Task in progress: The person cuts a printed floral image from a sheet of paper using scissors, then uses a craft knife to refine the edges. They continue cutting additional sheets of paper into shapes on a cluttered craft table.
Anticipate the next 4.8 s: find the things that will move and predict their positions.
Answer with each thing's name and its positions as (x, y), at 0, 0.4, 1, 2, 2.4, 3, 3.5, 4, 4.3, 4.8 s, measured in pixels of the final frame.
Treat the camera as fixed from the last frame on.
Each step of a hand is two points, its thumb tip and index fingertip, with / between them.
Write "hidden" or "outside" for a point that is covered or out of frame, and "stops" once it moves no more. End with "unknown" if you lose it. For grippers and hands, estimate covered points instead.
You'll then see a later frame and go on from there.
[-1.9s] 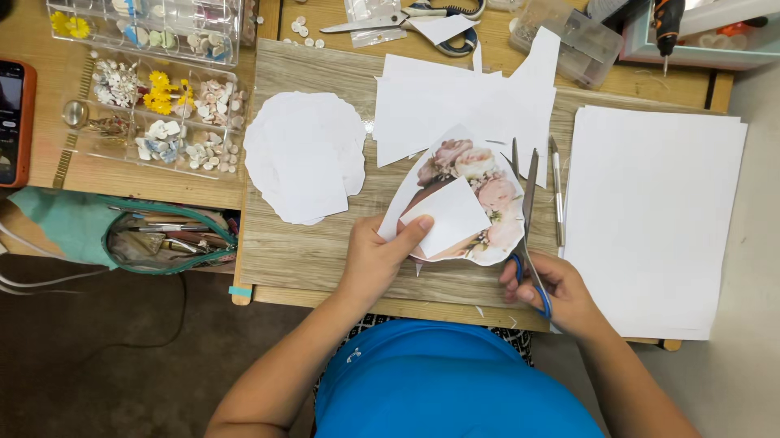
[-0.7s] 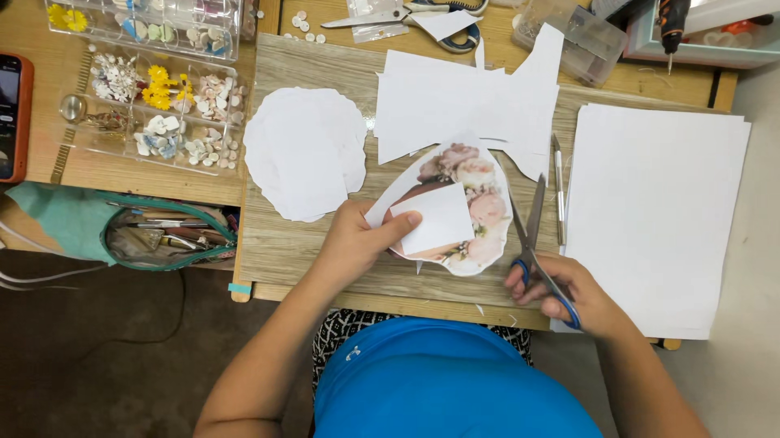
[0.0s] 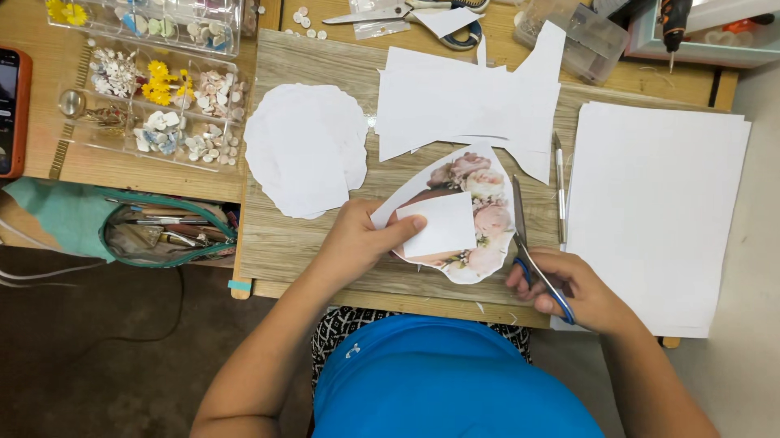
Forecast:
printed floral paper cutout with white square: (451, 215) (448, 221) (447, 215) (464, 221) (470, 219) (453, 226) (448, 231) (454, 238) (459, 235) (471, 232)
blue-handled scissors: (523, 249) (520, 252) (518, 242) (526, 237) (532, 230) (520, 242) (518, 247) (520, 248) (522, 242) (529, 232)
left hand: (419, 226)/(399, 248) (417, 227)/(394, 249) (416, 223)/(397, 245) (434, 230)/(415, 252) (442, 231)/(427, 253) (420, 231)/(406, 248) (412, 233)/(397, 249) (419, 240)/(402, 260) (425, 240)/(410, 259) (441, 240)/(426, 256)
right hand: (528, 303)/(512, 283) (533, 309)/(518, 296) (517, 299)/(511, 289) (523, 293)/(512, 280) (521, 285)/(514, 277) (525, 294)/(518, 287) (521, 299)/(514, 292) (532, 304)/(515, 291) (524, 298)/(514, 289) (523, 285)/(515, 279)

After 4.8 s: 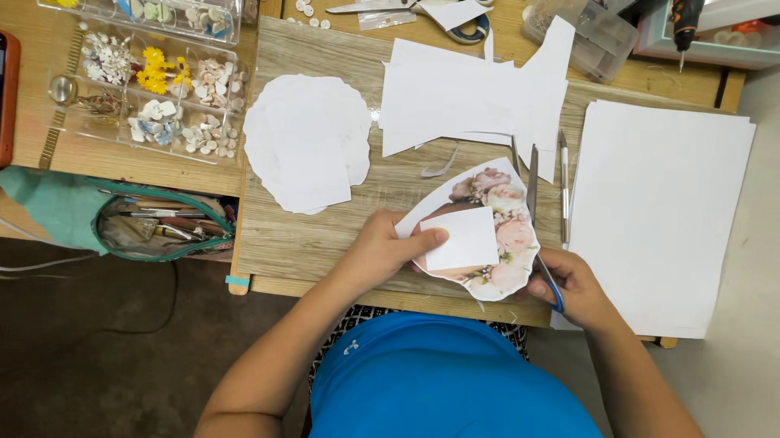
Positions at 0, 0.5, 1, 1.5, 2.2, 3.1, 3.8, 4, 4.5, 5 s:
printed floral paper cutout with white square: (475, 230) (468, 229) (456, 241) (461, 251) (451, 262) (458, 268) (469, 258) (469, 257) (460, 263) (445, 271)
blue-handled scissors: (533, 231) (530, 232) (524, 241) (527, 247) (521, 254) (521, 255) (528, 239) (528, 238) (522, 245) (518, 258)
left hand: (445, 238)/(429, 254) (435, 234)/(419, 250) (418, 238)/(405, 252) (426, 247)/(409, 262) (417, 253)/(399, 267) (422, 257)/(404, 270) (438, 257)/(423, 272) (440, 257)/(424, 271) (428, 256)/(411, 268) (417, 259)/(397, 267)
right hand: (526, 284)/(517, 278) (521, 284)/(517, 283) (527, 293)/(519, 286) (537, 304)/(523, 285) (538, 309)/(529, 302) (540, 313)/(517, 299) (528, 292)/(510, 276) (528, 290)/(513, 274) (527, 296)/(522, 290) (529, 306)/(531, 305)

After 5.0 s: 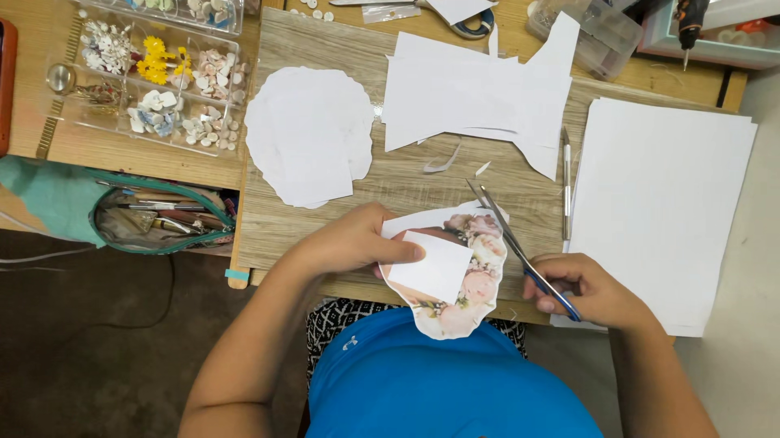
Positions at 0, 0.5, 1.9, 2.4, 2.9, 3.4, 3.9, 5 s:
printed floral paper cutout with white square: (447, 266) (446, 277) (430, 276) (423, 280) (440, 272) (467, 245) (490, 193) (458, 178)
blue-handled scissors: (519, 254) (518, 258) (513, 263) (511, 275) (555, 228) (526, 185) (581, 167) (526, 229)
left hand: (419, 254)/(399, 262) (423, 264)/(413, 268) (410, 261)/(395, 260) (408, 264)/(394, 262) (419, 250)/(403, 252) (467, 235)/(448, 228) (492, 205)/(475, 218) (436, 189)/(428, 201)
right hand: (530, 302)/(532, 302) (538, 309)/(521, 303) (541, 316)/(539, 315) (541, 325)/(545, 324) (538, 289)/(525, 265) (479, 245)/(496, 234) (512, 201)/(529, 197) (510, 301)/(495, 250)

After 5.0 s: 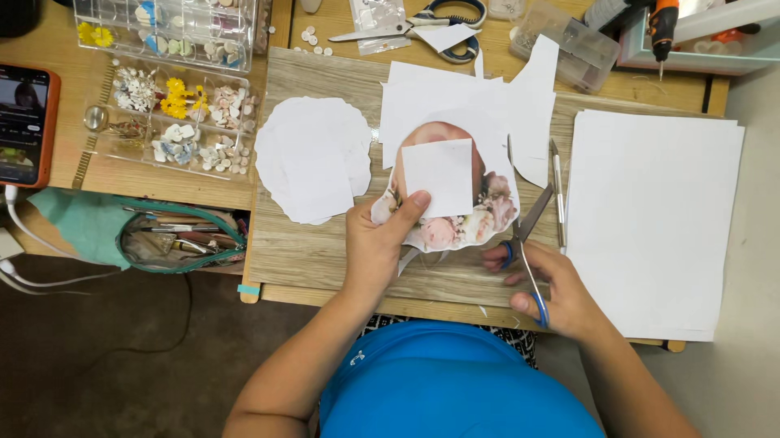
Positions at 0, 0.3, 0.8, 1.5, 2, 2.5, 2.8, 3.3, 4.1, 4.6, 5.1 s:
printed floral paper cutout with white square: (448, 190) (453, 188) (451, 189) (449, 191) (448, 193) (442, 189) (448, 197) (451, 196) (456, 201) (458, 206) (460, 208)
left hand: (429, 201)/(422, 213) (435, 196)/(428, 209) (433, 201)/(424, 216) (433, 202)/(426, 212) (434, 202)/(427, 214) (423, 203)/(410, 220) (428, 205)/(411, 227) (432, 206)/(416, 228) (437, 209)/(419, 232) (441, 213)/(417, 237) (442, 215)/(420, 239)
right hand: (505, 305)/(492, 258) (501, 294)/(487, 249) (503, 291)/(493, 249) (502, 291)/(492, 251) (498, 281)/(490, 255) (513, 296)/(505, 282) (521, 303)/(505, 286) (518, 296)/(505, 280) (521, 296)/(504, 278) (523, 297)/(503, 277) (519, 289)/(503, 273)

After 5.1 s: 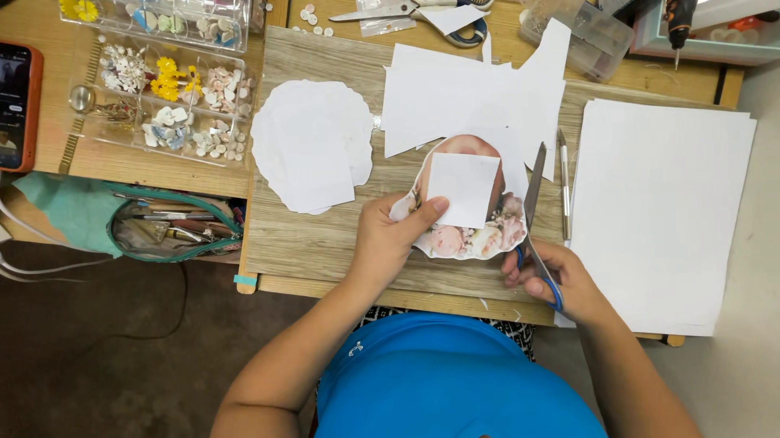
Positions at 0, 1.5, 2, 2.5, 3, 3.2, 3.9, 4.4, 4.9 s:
printed floral paper cutout with white square: (466, 200) (460, 223) (464, 215) (465, 211) (459, 226) (465, 232) (476, 214) stops
blue-handled scissors: (528, 229) (513, 257) (519, 247) (519, 240) (509, 254) (512, 256) (526, 232) (526, 227) (526, 225)
left hand: (446, 206)/(423, 231) (438, 220)/(402, 240) (441, 213)/(405, 235) (443, 210)/(407, 233) (435, 222)/(400, 238) (440, 225)/(411, 242) (454, 216)/(427, 237) stops
right hand: (523, 283)/(506, 266) (532, 314)/(528, 304) (535, 304)/(526, 295) (527, 298)/(522, 290) (529, 314)/(529, 305) (534, 315)/(521, 303) (531, 295)/(512, 277) (520, 288)/(509, 278) (513, 283)/(509, 272)

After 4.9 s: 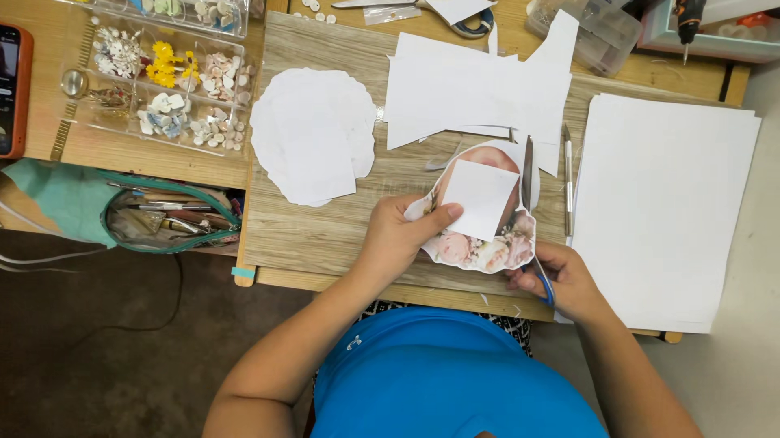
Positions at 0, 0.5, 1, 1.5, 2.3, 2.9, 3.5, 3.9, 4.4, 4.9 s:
printed floral paper cutout with white square: (480, 208) (483, 208) (478, 208) (466, 213) (450, 219) (456, 249) (442, 256) (436, 256) (431, 256) (455, 265)
blue-handled scissors: (528, 221) (528, 216) (526, 219) (524, 226) (522, 236) (524, 238) (520, 244) (518, 247) (515, 249) (518, 191)
left hand: (456, 211)/(428, 235) (458, 213)/(433, 236) (455, 211)/(428, 234) (443, 210)/(408, 227) (428, 212)/(394, 225) (441, 238)/(405, 246) (431, 240)/(395, 241) (429, 241)/(388, 230) (424, 243)/(392, 237) (453, 255)/(436, 252)
right hand: (514, 279)/(510, 268) (512, 276)/(510, 266) (515, 275)/(516, 271) (517, 285)/(521, 281) (519, 291)/(525, 290) (528, 294)/(531, 287) (528, 298)/(539, 298) (534, 300)/(539, 300) (535, 302)/(541, 304) (489, 245)/(495, 230)

